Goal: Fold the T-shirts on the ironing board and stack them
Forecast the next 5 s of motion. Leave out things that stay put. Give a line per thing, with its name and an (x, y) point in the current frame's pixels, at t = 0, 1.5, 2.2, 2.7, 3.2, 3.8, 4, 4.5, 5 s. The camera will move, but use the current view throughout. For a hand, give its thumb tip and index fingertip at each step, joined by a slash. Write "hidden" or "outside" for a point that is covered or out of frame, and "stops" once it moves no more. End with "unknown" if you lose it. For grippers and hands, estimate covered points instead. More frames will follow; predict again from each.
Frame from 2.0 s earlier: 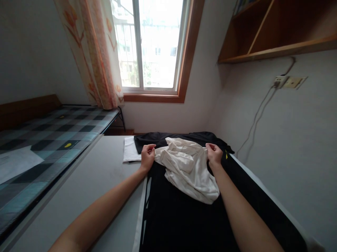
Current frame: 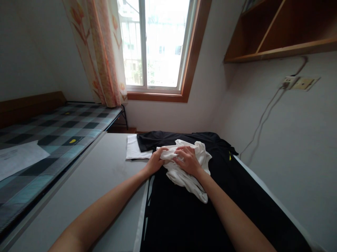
cream T-shirt: (187, 168) (174, 161) (168, 161) (169, 157) (169, 158) (170, 149) (170, 150) (172, 149) (175, 150)
left hand: (165, 158)/(169, 151) (172, 164)/(182, 164) (158, 141)/(160, 133) (151, 135)/(150, 132) (160, 182)/(171, 166) (166, 146)/(167, 144) (163, 164)/(167, 154) (155, 155)/(156, 154) (158, 161)/(165, 153)
right hand: (176, 156)/(175, 154) (205, 147)/(202, 146) (187, 151)/(187, 152) (194, 146)/(194, 146) (197, 145)/(197, 146) (175, 157)/(176, 154) (195, 143)/(194, 144) (190, 148)/(190, 143) (201, 144)/(200, 142)

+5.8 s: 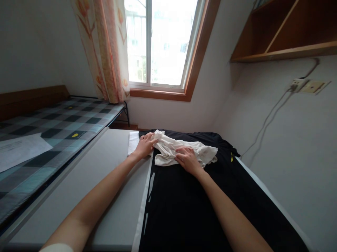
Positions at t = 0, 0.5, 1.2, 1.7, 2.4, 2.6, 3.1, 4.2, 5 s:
cream T-shirt: (180, 150) (185, 148) (185, 150) (184, 150) (183, 150) (183, 151) (183, 150) (177, 161) (181, 141)
black T-shirt with white lettering: (194, 197) (194, 197) (194, 197) (193, 195) (193, 196) (193, 196) (193, 196) (212, 231) (212, 231)
left hand: (152, 147)/(158, 141) (161, 134)/(160, 132) (151, 142)/(152, 141) (154, 140)/(153, 142) (144, 131)/(145, 129) (150, 138)/(151, 137) (153, 139)/(151, 133) (161, 142)/(161, 142) (153, 95)/(155, 89)
right hand: (175, 158)/(174, 157) (210, 140)/(209, 142) (212, 145)/(213, 145) (210, 146)/(211, 145) (210, 145)/(211, 145) (210, 145)/(210, 145) (211, 142)/(211, 140) (194, 168)/(196, 164) (243, 148)/(229, 138)

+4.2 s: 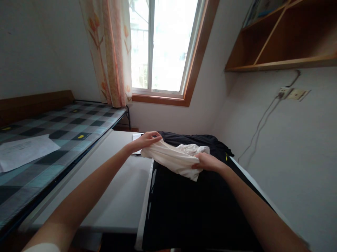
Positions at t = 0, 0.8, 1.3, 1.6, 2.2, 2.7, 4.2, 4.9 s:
cream T-shirt: (176, 158) (180, 138) (178, 141) (178, 158) (182, 139) (179, 156) (212, 166) (204, 170)
left hand: (163, 140)/(162, 141) (157, 101)/(159, 97) (151, 113)/(150, 112) unknown
right hand: (192, 165)/(193, 161) (228, 142)/(219, 136) (203, 126)/(200, 126) (205, 153)/(200, 149) (225, 126)/(224, 125) (202, 163)/(193, 149) (218, 136)/(215, 138) (261, 115)/(255, 117)

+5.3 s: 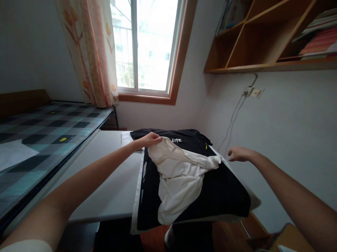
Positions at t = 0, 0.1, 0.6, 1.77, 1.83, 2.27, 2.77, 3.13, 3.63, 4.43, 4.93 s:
cream T-shirt: (179, 175) (179, 176) (179, 176) (176, 171) (175, 166) (173, 180) (175, 186) (170, 128) (184, 142) (183, 185) (181, 166)
left hand: (166, 140)/(158, 145) (166, 140)/(159, 145) (157, 158)/(155, 155) (142, 134)/(143, 133) (143, 131)/(145, 128) (137, 160)/(136, 154) (138, 174)/(142, 167) (144, 116)/(145, 115) (156, 131)/(159, 130) (157, 150)/(157, 146) (160, 131)/(159, 134)
right hand: (223, 156)/(226, 156) (215, 157)/(215, 153) (195, 144)/(197, 147) (192, 149)/(191, 149) (195, 138)/(191, 138) (209, 183)/(204, 177) unknown

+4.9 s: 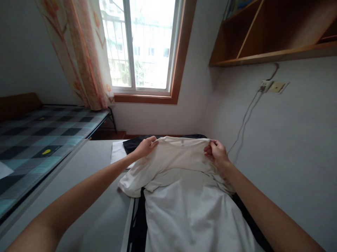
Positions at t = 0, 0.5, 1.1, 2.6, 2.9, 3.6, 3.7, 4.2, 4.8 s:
cream T-shirt: (187, 193) (176, 174) (175, 172) (184, 178) (183, 178) (180, 183) (181, 184) (180, 186) (169, 189)
black T-shirt with white lettering: (138, 213) (138, 213) (138, 213) (138, 213) (138, 213) (138, 213) (138, 213) (138, 213) (125, 199)
bright white T-shirt: (118, 151) (118, 151) (118, 151) (118, 151) (118, 151) (118, 151) (118, 151) (118, 151) (108, 146)
left hand: (158, 142)/(157, 146) (156, 125)/(154, 127) (153, 132)/(148, 134) (147, 148)/(149, 144) (147, 148)/(149, 144) (129, 169)/(139, 151) (127, 173)/(140, 154) (133, 155)/(137, 154) (122, 154)/(125, 153)
right hand: (209, 141)/(209, 142) (193, 123)/(194, 121) (185, 134)/(189, 128) unknown

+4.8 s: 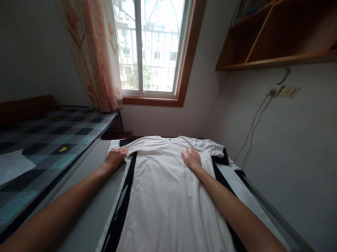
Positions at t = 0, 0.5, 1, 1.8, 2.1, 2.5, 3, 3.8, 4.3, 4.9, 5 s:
cream T-shirt: (168, 190) (159, 191) (158, 191) (158, 188) (158, 188) (159, 188) stops
black T-shirt with white lettering: (125, 196) (115, 198) (224, 200) stops
bright white T-shirt: (113, 146) (110, 146) (230, 158) stops
left hand: (126, 154)/(129, 153) (115, 160)/(119, 154) (117, 148)/(113, 148) (137, 139)/(137, 136) (154, 152)/(153, 147) stops
right hand: (182, 153)/(187, 148) (173, 153)/(176, 147) stops

